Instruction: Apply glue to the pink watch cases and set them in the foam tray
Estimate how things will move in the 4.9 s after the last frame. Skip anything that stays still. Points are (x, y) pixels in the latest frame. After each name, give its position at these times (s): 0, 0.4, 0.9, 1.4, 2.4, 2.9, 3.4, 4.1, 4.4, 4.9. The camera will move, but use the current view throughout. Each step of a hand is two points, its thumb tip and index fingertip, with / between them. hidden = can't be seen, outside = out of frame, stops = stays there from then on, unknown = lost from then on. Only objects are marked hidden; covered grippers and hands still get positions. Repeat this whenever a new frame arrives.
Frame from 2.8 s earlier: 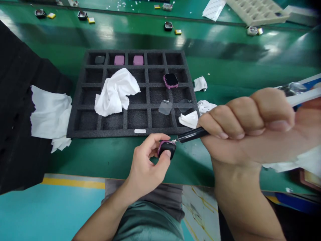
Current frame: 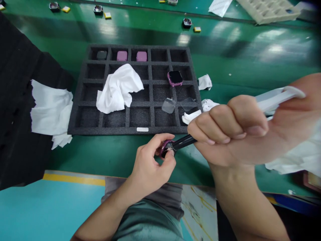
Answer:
black glue syringe with white plunger: (233, 120) (230, 120) (230, 119) (231, 119) (227, 122) (236, 116) (256, 105) (282, 91) (280, 93) (278, 93)
left hand: (170, 152)/(175, 140) (170, 152)/(175, 140) (170, 152)/(175, 140) (170, 152)/(175, 140) (170, 154)/(176, 140) (171, 153)/(176, 140) (174, 149)/(171, 137) (173, 147)/(170, 142) (173, 145)/(168, 135) (172, 148)/(167, 135)

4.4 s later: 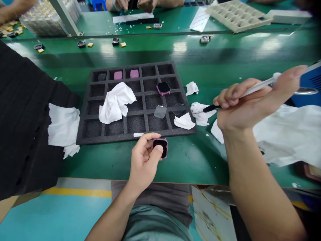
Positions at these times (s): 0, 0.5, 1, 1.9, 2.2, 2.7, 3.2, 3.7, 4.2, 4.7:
left hand: (164, 146)/(160, 138) (165, 149)/(160, 138) (164, 148)/(159, 138) (160, 146)/(159, 144) (160, 146)/(159, 144) (162, 146)/(159, 142) (162, 148)/(159, 145) (162, 146)/(158, 142) (163, 149)/(160, 139) (163, 150)/(160, 141)

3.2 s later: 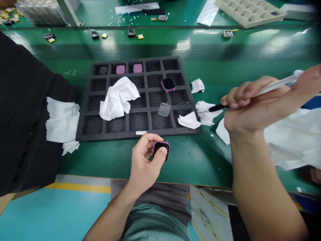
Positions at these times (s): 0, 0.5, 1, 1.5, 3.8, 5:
pink watch case with black screen: (161, 150) (160, 149) (163, 148) (163, 148) (163, 145) (142, 103)
left hand: (166, 147)/(162, 144) (166, 145)/(162, 141) (167, 149)/(163, 138) (167, 149)/(164, 140) (168, 148)/(163, 135) (141, 119)/(139, 101)

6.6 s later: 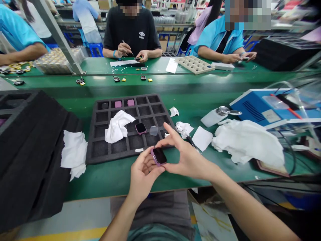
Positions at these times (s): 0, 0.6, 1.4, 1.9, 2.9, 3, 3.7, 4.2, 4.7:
pink watch case with black screen: (159, 156) (158, 160) (156, 159) (155, 160) (156, 159) (158, 158) (156, 159) (147, 162) (128, 164)
white wiping sheet: (202, 138) (202, 138) (202, 138) (202, 138) (202, 138) (202, 138) (205, 131) (233, 142) (175, 162)
small crumpled white tissue: (174, 112) (174, 112) (174, 112) (179, 106) hidden hidden hidden hidden hidden
left hand: (165, 165)/(154, 146) (162, 169)/(152, 152) (158, 167)/(149, 151) (158, 168)/(149, 152) (160, 166)/(149, 150) (161, 166)/(150, 151) (160, 166)/(149, 150) (151, 168)/(141, 152) (133, 173)/(124, 157)
right hand: (163, 163)/(164, 122) (191, 163)/(191, 134) (207, 125)/(204, 124) (179, 105)/(179, 106) (211, 139)/(205, 135) (210, 144)/(206, 143) (217, 131)/(214, 134) (240, 125)/(241, 129) (193, 171)/(198, 173)

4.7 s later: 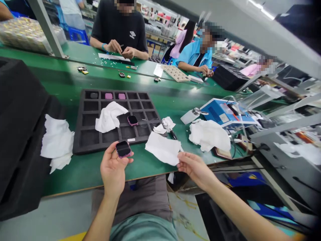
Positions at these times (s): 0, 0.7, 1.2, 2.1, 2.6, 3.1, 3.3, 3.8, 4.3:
pink watch case with black screen: (123, 149) (128, 147) (129, 147) (128, 148) (131, 149) (156, 158) (154, 158) (155, 157) (152, 156)
white wiping sheet: (164, 148) (161, 157) (165, 160) (159, 160) (158, 162) (162, 146) (157, 147) (154, 149) (154, 153)
left hand: (129, 156)/(118, 143) (134, 153)/(123, 141) (133, 153)/(123, 141) (133, 154)/(123, 142) (137, 158)/(125, 143) (160, 172)/(151, 150) (159, 171)/(151, 150) (160, 170)/(154, 150) (160, 168)/(152, 149)
right hand: (177, 154)/(180, 158) (170, 146)/(170, 149) (174, 150)/(173, 153) (161, 152)/(164, 156) (153, 147)/(156, 150) (167, 144)/(165, 142) (162, 149)/(158, 147) (163, 155)/(158, 151) (163, 159)/(159, 154)

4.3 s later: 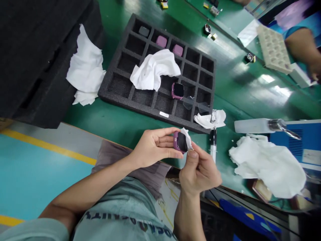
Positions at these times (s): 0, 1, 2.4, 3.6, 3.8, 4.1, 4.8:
pink watch case with black screen: (181, 141) (184, 144) (182, 150) (184, 154) (183, 160) stops
white wiping sheet: (187, 139) (203, 144) (192, 141) (192, 151) stops
left hand: (187, 161)/(184, 133) (184, 163)/(182, 132) (189, 169)/(189, 141) (190, 173)/(188, 153) (191, 170)/(189, 154) (194, 167)/(188, 157) (195, 161)/(188, 158)
right hand: (190, 150)/(189, 143) (222, 147)/(211, 141) (201, 143)/(196, 143) (202, 148)/(197, 150) (202, 149)/(197, 151) (203, 152)/(198, 154) (207, 159)/(199, 161)

